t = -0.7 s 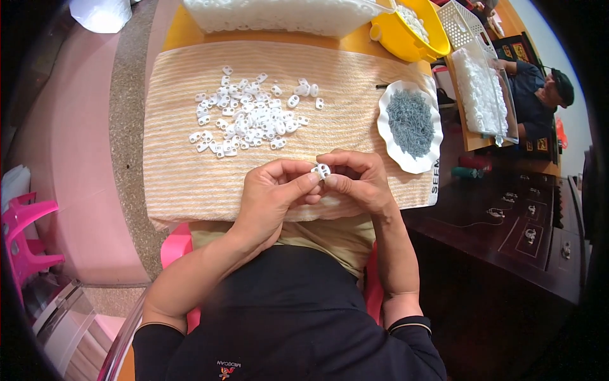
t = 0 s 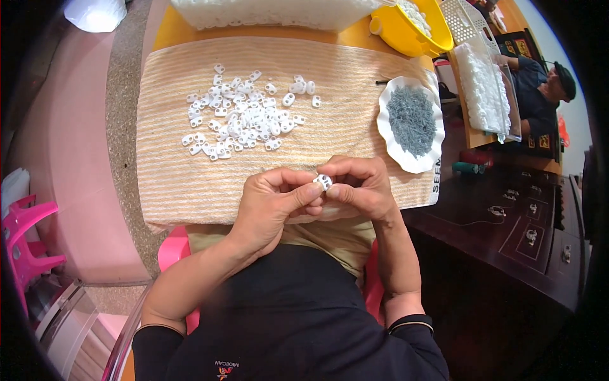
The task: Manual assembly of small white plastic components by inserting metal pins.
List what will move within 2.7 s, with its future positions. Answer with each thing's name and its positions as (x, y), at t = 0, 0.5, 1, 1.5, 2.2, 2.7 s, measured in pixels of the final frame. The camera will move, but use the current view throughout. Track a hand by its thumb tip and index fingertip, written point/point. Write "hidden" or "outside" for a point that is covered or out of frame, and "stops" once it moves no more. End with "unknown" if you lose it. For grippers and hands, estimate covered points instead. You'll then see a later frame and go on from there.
left hand: (313, 185)/(315, 180) (315, 181)/(313, 174) (317, 187)/(313, 186) (318, 189)/(316, 189) (317, 177)/(320, 179) (315, 172)/(316, 174)
right hand: (330, 191)/(319, 170) (326, 189)/(315, 171) (326, 194)/(318, 174) (324, 194)/(318, 180) (391, 99)/(387, 97) (381, 57)/(378, 51)

